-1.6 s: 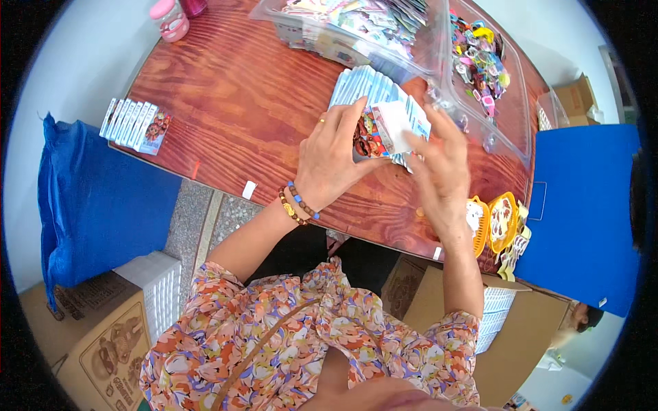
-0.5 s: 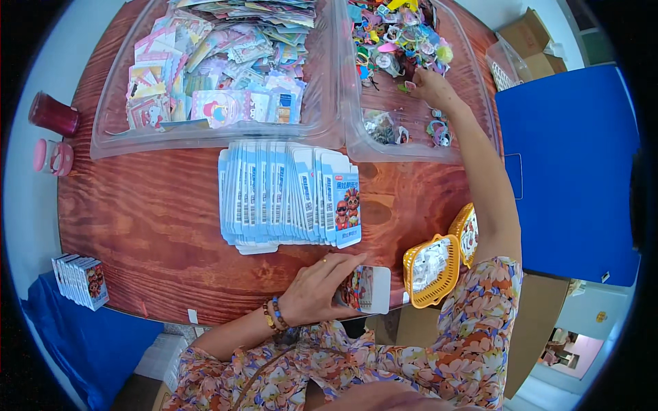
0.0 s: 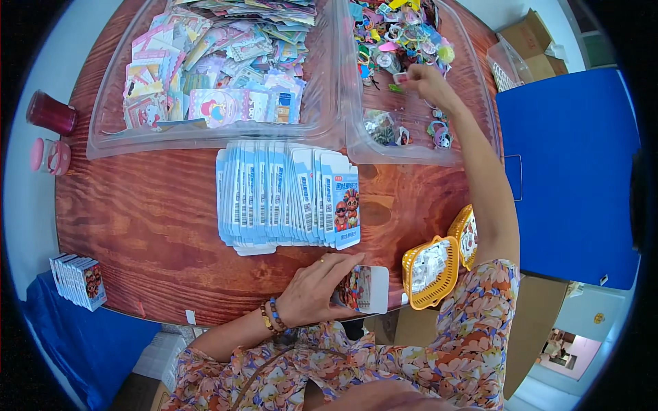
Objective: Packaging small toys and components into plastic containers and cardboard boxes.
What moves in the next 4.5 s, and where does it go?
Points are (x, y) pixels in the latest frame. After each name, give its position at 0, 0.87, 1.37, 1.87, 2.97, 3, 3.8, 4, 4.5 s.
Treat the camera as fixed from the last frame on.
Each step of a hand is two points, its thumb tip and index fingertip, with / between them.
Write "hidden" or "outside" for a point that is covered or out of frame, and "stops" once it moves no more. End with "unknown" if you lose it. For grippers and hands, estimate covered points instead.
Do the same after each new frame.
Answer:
blue cartoon carton: (362, 289) (354, 273) (359, 286) (347, 257) (349, 293) (351, 295) (375, 289) (383, 289) (385, 288)
small pink and white toy: (401, 78) (410, 76) (385, 86) (410, 99) hidden hidden hidden hidden hidden
small white sachet: hidden hidden hidden hidden hidden hidden (436, 269) (420, 284) (402, 284)
left hand: (355, 311)/(361, 252) (359, 300)/(354, 239) (357, 311)/(357, 250) (358, 288)/(335, 230) (356, 311)/(341, 273) (356, 314)/(340, 276) (364, 306)/(364, 271) (370, 306)/(371, 271) (375, 305)/(376, 268)
right hand: (404, 88)/(414, 87) (413, 84)/(422, 84) (388, 88)/(400, 87) (415, 115)/(422, 118) (438, 254)/(442, 247) (437, 254)/(442, 249) (434, 282)/(436, 285) (424, 292)/(424, 292) (411, 298)/(413, 287)

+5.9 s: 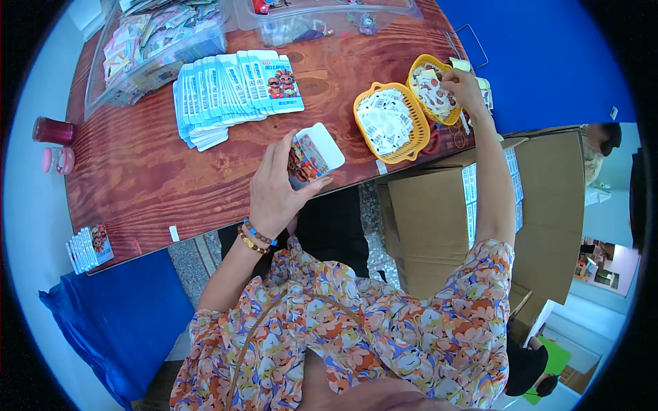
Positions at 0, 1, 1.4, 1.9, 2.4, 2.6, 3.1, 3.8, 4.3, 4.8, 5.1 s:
blue cartoon carton: (313, 155) (302, 156) (294, 137) (296, 162) (289, 181) (293, 186) (293, 192) (293, 192) (261, 195) (98, 233) (105, 241)
small yellowish sticker: (440, 78) (299, 133) hidden hidden hidden hidden hidden hidden hidden hidden hidden
left hand: (326, 181)/(293, 133) (325, 174)/(286, 128) (319, 159)/(271, 121) (292, 170)/(268, 132) (290, 188)/(278, 156) (294, 192)/(281, 158) (295, 197)/(272, 162) (296, 192)/(283, 150) (264, 197)/(254, 170) (100, 231)/(86, 221) (102, 239)/(86, 228)
right hand: (440, 84)/(443, 85) (317, 138)/(305, 126) (316, 160)/(316, 139) (321, 156)/(311, 141) (313, 168)/(306, 156) (314, 154)/(308, 149) (314, 167)/(298, 158) (316, 177)/(295, 157) (306, 166)/(287, 156) (286, 170)/(272, 160) (290, 111)/(282, 83)

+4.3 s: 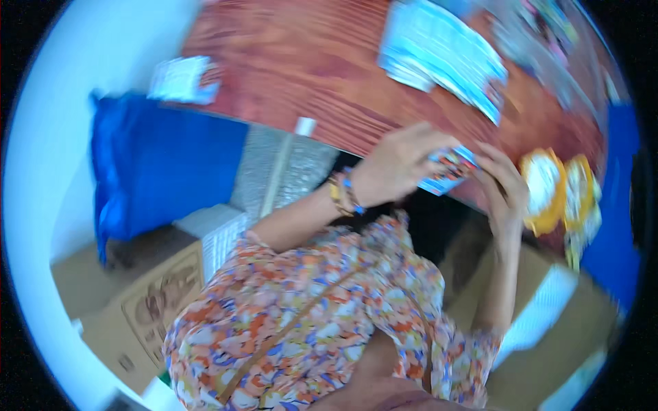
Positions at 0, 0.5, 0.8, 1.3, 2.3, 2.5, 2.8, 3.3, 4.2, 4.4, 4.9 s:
blue cartoon carton: (448, 169) (220, 67) (215, 81) stops
blue cartoon carton: (495, 98) (495, 98) (493, 89) (488, 99) (463, 125) (467, 131) (456, 149) (458, 159) (448, 172) (450, 167) (446, 172)
left hand: (440, 170)/(452, 142) (218, 69)/(210, 49) (212, 77)/(203, 56) (389, 110)/(390, 87) (444, 156)/(444, 99) (451, 157)/(446, 106) (443, 152)/(442, 113) (442, 166)/(453, 126) (437, 177)/(447, 120) (445, 175)/(455, 117) (439, 175)/(453, 139)
right hand: (480, 173)/(475, 154) (457, 160)/(453, 142) (484, 116)/(497, 90) (495, 141)/(497, 116) (506, 141)/(512, 126) (472, 146)/(485, 133) (472, 151)/(475, 139) (490, 153)/(484, 144) (476, 154)/(470, 141) (472, 159)/(468, 138) (471, 169)/(468, 147)

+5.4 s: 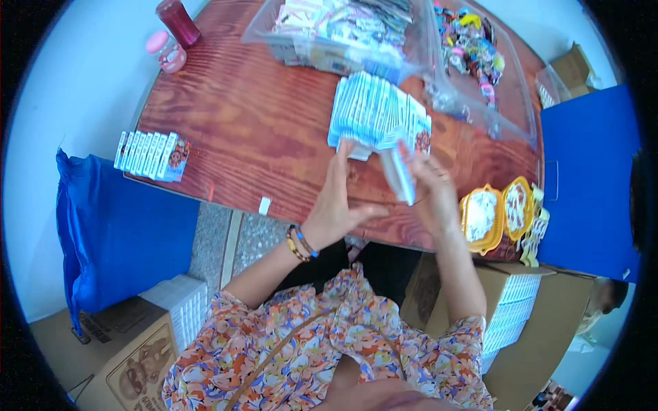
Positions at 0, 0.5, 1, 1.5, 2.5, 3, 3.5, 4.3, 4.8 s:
blue cartoon carton: (398, 170) (325, 116) (322, 115) (345, 117) (406, 192) (421, 213) (443, 212) (444, 211) (434, 209)
white card packet with blue edge: hidden hidden hidden (410, 57) (411, 190) (426, 211) (447, 212) (448, 209) (437, 208)
small white sachet: hidden hidden hidden hidden hidden (475, 203) (461, 206) (457, 217) hidden
left hand: (382, 204)/(346, 140) (352, 142)/(321, 102) (346, 140)/(309, 96) (358, 143)/(323, 106) (406, 224)/(397, 171) (415, 243)/(416, 191) (428, 234)/(439, 190) (430, 233)/(439, 187) (424, 231)/(430, 187)
right hand: (415, 164)/(409, 156) (372, 31)/(379, 29) (392, 20)/(394, 21) (434, 38)/(429, 30) (492, 181)/(492, 174) (473, 213)/(477, 217) (460, 223)/(464, 221) (466, 222)/(467, 219) (481, 219)/(480, 221)

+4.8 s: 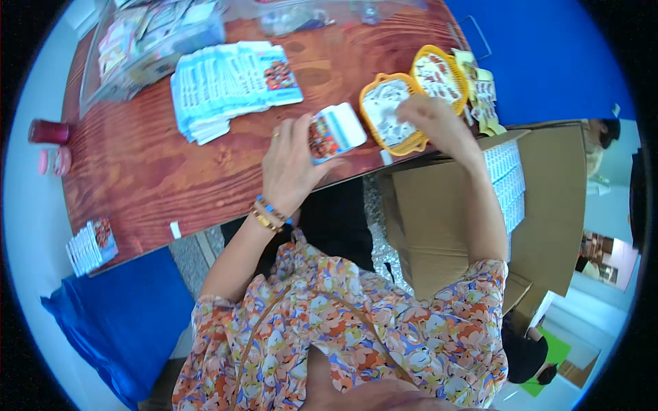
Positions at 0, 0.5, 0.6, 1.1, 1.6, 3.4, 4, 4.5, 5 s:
blue cartoon carton: (334, 134) (330, 140) (328, 139) (331, 128) (318, 121) (319, 132) (306, 120) (289, 125) (281, 116)
white card packet with blue edge: (337, 130) (334, 137) (331, 134) (333, 125) (320, 117) (321, 130) (309, 116) (290, 119) (282, 109)
small toy with white ring: hidden hidden hidden hidden hidden outside (333, 103) hidden hidden
left hand: (339, 163)/(313, 115) (342, 170)/(311, 121) (340, 169)/(308, 120) (336, 158)/(306, 114) (325, 150)/(294, 105) (329, 157)/(304, 112) (321, 147)/(280, 104) (309, 152)/(261, 116) (299, 138)/(253, 112)
right hand: (403, 115)/(404, 117) (440, 80)/(445, 77) (439, 77)/(443, 76) (453, 70)/(450, 67) (346, 87)/(336, 72) outside (300, 90)/(313, 88) (309, 100)/(304, 90) (291, 141)/(298, 114)

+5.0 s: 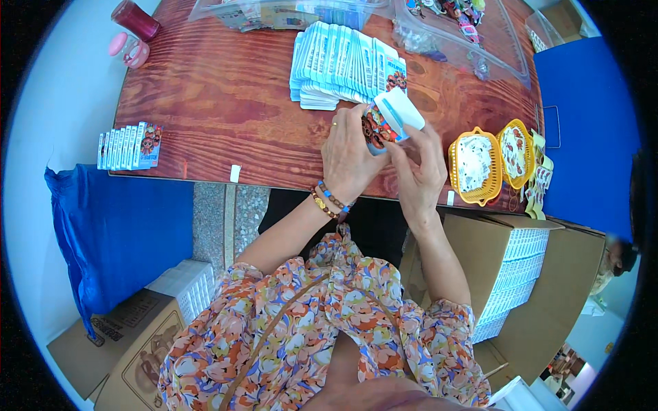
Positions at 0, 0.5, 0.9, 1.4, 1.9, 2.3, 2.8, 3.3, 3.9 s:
blue cartoon carton: (389, 121) (384, 152) (376, 174) (371, 184) (369, 185) (370, 186) (366, 183) (287, 144) (159, 141)
left hand: (392, 147)/(366, 106) (368, 159)/(363, 118) (367, 170)/(367, 150) (369, 177)/(358, 148) (372, 182)/(360, 146) (372, 180)/(373, 144) (365, 172)/(368, 153) (297, 144)/(296, 121) (156, 140)/(152, 119)
right hand: (389, 147)/(407, 128) (402, 158)/(400, 135) (395, 173)/(390, 155) (395, 166)/(386, 153) (398, 171)/(385, 157) (398, 179)/(384, 157) (390, 178)/(381, 161) (359, 138)/(349, 120) (383, 120)/(393, 82)

